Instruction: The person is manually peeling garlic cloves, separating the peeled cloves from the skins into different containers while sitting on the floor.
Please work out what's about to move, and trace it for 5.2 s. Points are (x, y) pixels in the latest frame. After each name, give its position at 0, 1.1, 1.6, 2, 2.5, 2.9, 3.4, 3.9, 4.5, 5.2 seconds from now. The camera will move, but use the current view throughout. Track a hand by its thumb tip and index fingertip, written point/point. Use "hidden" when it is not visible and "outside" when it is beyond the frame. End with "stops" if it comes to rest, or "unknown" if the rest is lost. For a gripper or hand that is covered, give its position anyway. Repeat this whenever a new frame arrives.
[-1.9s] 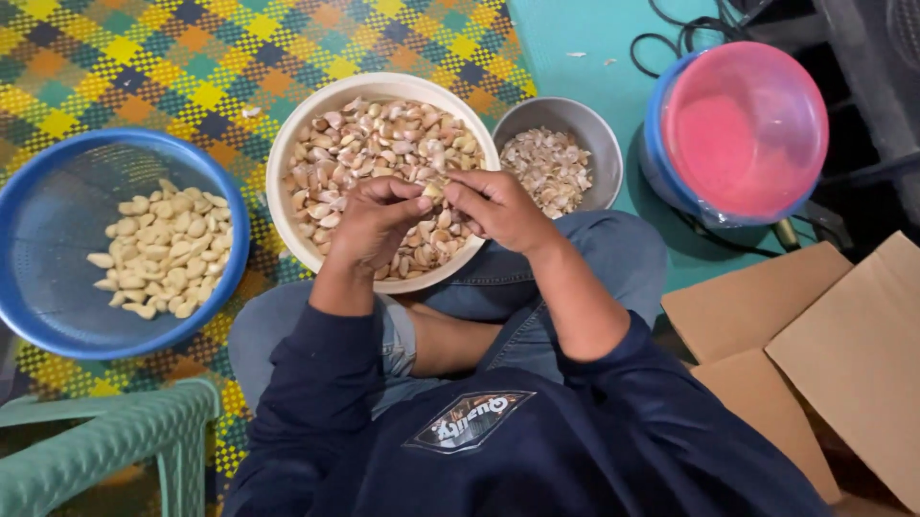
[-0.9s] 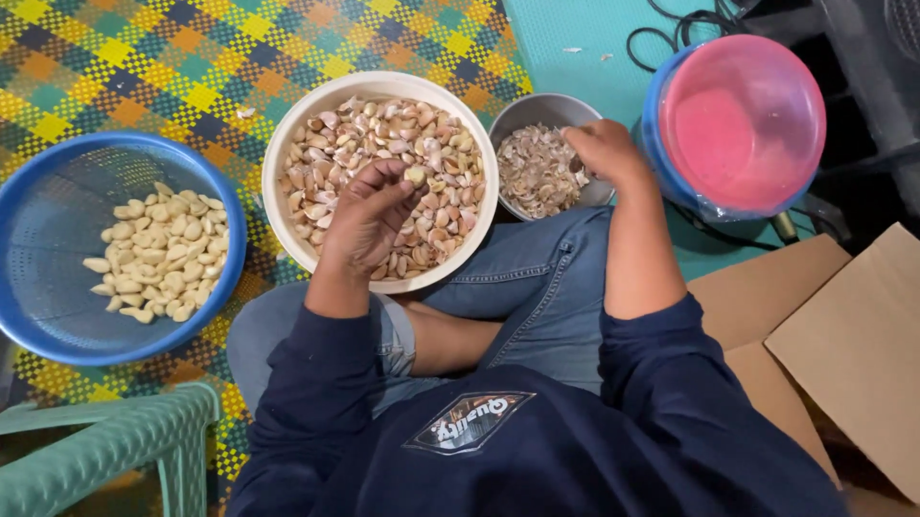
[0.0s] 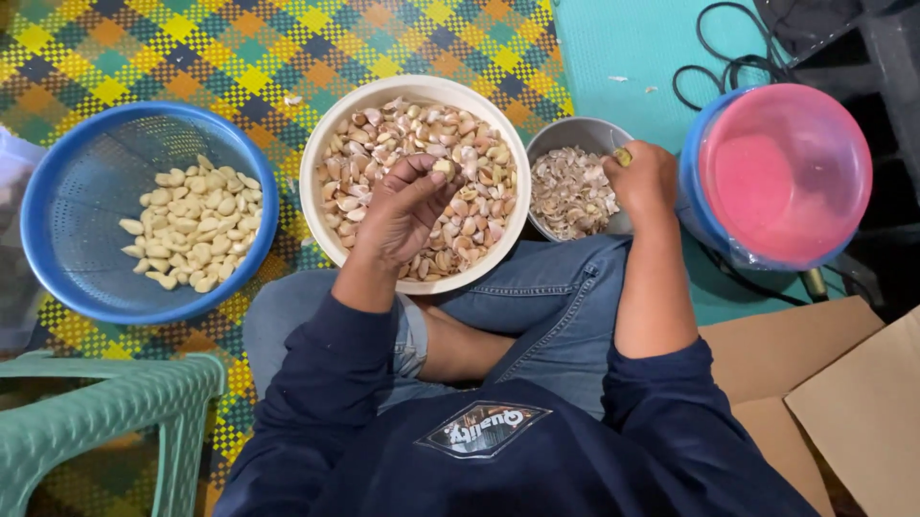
pale garlic clove: (443, 169) (462, 182) (465, 189) (465, 191) (467, 191) (467, 193) (466, 192) (468, 188) stops
small knife with yellow-green handle: (621, 155) (480, 192) (486, 193) (486, 192) (485, 191) (488, 190) (486, 194) (501, 214) (483, 191) (480, 194)
left hand: (439, 175)/(436, 163) (461, 195)/(458, 180) (465, 205)/(455, 189) (466, 203)/(456, 189) (468, 202)/(457, 188) (467, 200)/(462, 186) (465, 200)/(458, 184) (472, 196)/(462, 178) (465, 195)/(456, 171) (460, 193)/(455, 179)
right hand: (605, 156)/(623, 169) (484, 205)/(478, 167) (486, 204)/(479, 170) (484, 201)/(478, 168) (482, 197)/(476, 167) (490, 202)/(479, 187) (483, 202)/(476, 183) (493, 193)/(484, 177) (478, 195)/(474, 176) (475, 210)/(474, 179)

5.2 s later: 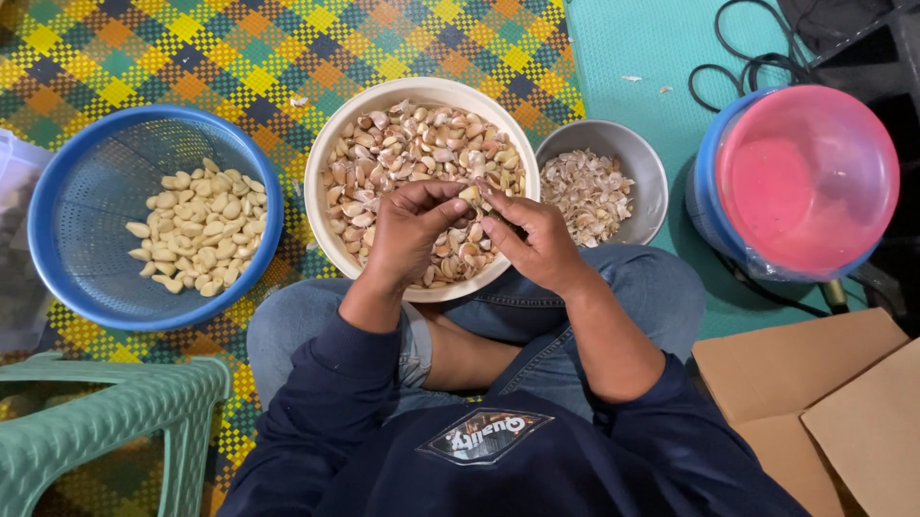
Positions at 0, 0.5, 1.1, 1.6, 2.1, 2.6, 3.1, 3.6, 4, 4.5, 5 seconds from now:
right hand: (481, 223)/(479, 191) (479, 227)/(478, 191) (486, 208)/(482, 181) (488, 215)/(479, 194) (487, 220)/(475, 197) (476, 210)/(472, 183) (495, 202)/(482, 188) (490, 213)/(482, 190) (484, 221)/(477, 185) stops

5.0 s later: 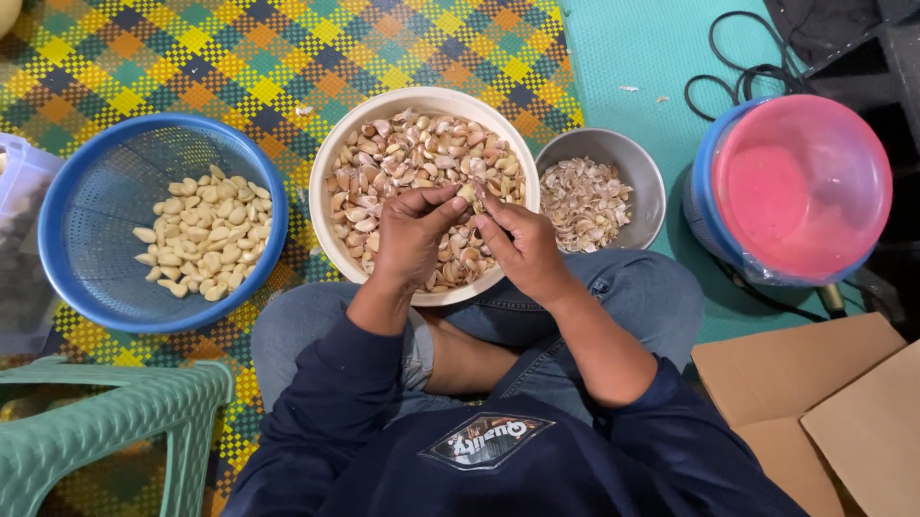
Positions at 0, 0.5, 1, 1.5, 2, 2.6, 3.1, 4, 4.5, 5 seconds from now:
small knife with yellow-green handle: (482, 203) (492, 202) (490, 204) (489, 205) (494, 207) (492, 203) (517, 233) (488, 202) (482, 204) (490, 199)
right hand: (482, 219)/(478, 190) (495, 208)/(485, 188) (491, 219)/(485, 196) (490, 215)/(483, 194) (495, 215)/(486, 208) (490, 217)/(481, 207) (506, 208)/(498, 202) (489, 215)/(481, 195) (485, 219)/(479, 192) (493, 209)/(484, 185)

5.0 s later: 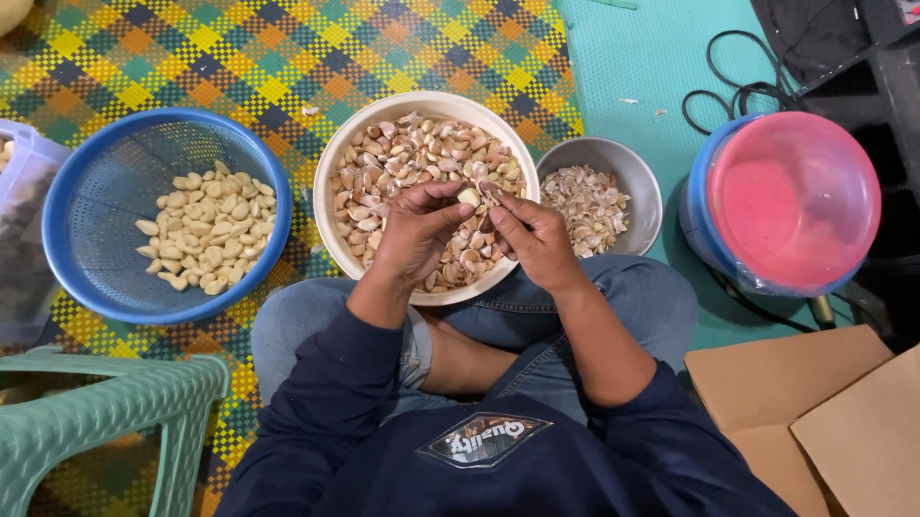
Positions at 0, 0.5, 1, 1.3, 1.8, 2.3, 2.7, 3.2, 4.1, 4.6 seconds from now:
pale garlic clove: (469, 197) (464, 193) (464, 195) (470, 199) (472, 200) (472, 199) (474, 197) (481, 195) (454, 179) (458, 181)
small knife with yellow-green handle: (493, 201) (486, 204) (487, 207) (487, 210) (483, 208) (484, 205) (487, 201) (549, 188) (629, 172) (630, 170)
left hand: (469, 209)/(457, 189) (467, 207)/(456, 186) (467, 207)/(453, 187) (478, 209)/(463, 193) (473, 206)/(466, 202) (470, 203)/(466, 208) (472, 204)/(473, 209) (477, 204)/(472, 203) (437, 180)/(448, 168) (448, 183)/(451, 172)
right hand: (496, 211)/(488, 188) (488, 217)/(482, 200) (487, 221)/(483, 198) (487, 226)/(486, 200) (484, 226)/(483, 202) (482, 217)/(482, 197) (487, 212)/(478, 198) (494, 200)/(484, 198) (608, 173)/(625, 163) (614, 166)/(619, 182)

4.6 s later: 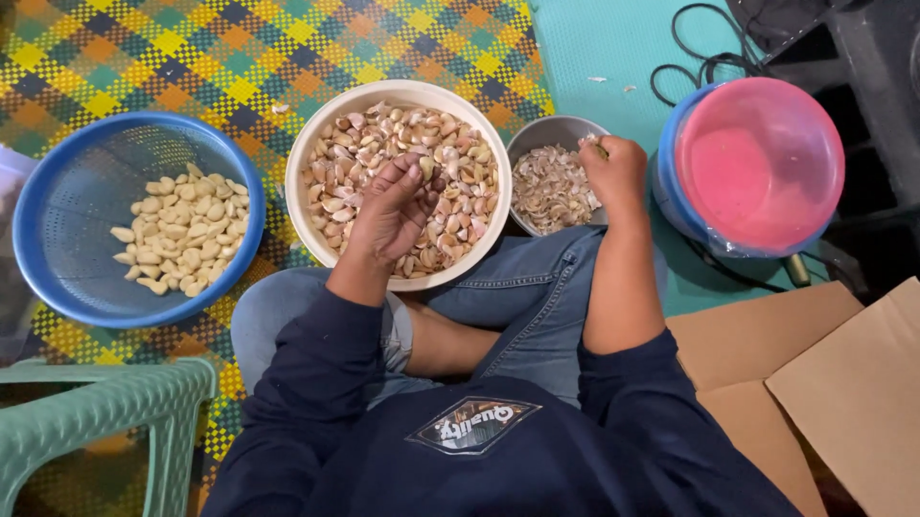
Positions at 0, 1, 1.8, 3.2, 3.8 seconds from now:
pale garlic clove: (425, 167) (439, 169) (444, 169) (449, 182) (453, 182)
small knife with yellow-green handle: (599, 148) (596, 150) hidden (457, 190) (466, 179)
left hand: (416, 169)/(418, 159) (422, 173)/(429, 164) (433, 178)/(437, 159) (450, 192)/(443, 171) (454, 196)/(445, 170)
right hand: (584, 145)/(591, 161) (579, 142)/(589, 122) (557, 141)/(558, 122) (459, 200)/(447, 166) (471, 185)/(460, 160)

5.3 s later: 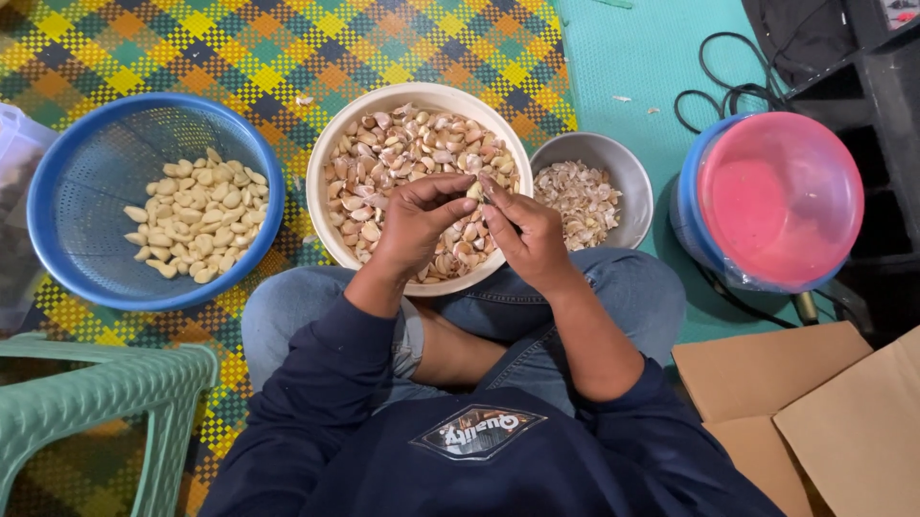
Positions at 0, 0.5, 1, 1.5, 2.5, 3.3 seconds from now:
small knife with yellow-green handle: (487, 197) (509, 184) (486, 198) (479, 208) stops
left hand: (479, 204)/(470, 178) (482, 214)/(466, 174) (478, 208)/(463, 178) (476, 213)/(462, 185) (470, 220)/(461, 202) (471, 222)/(463, 202)
right hand: (487, 206)/(480, 176) (515, 192)/(509, 173) (487, 211)/(484, 181) (476, 216)/(469, 180) (476, 221)/(468, 191) (477, 216)/(471, 189)

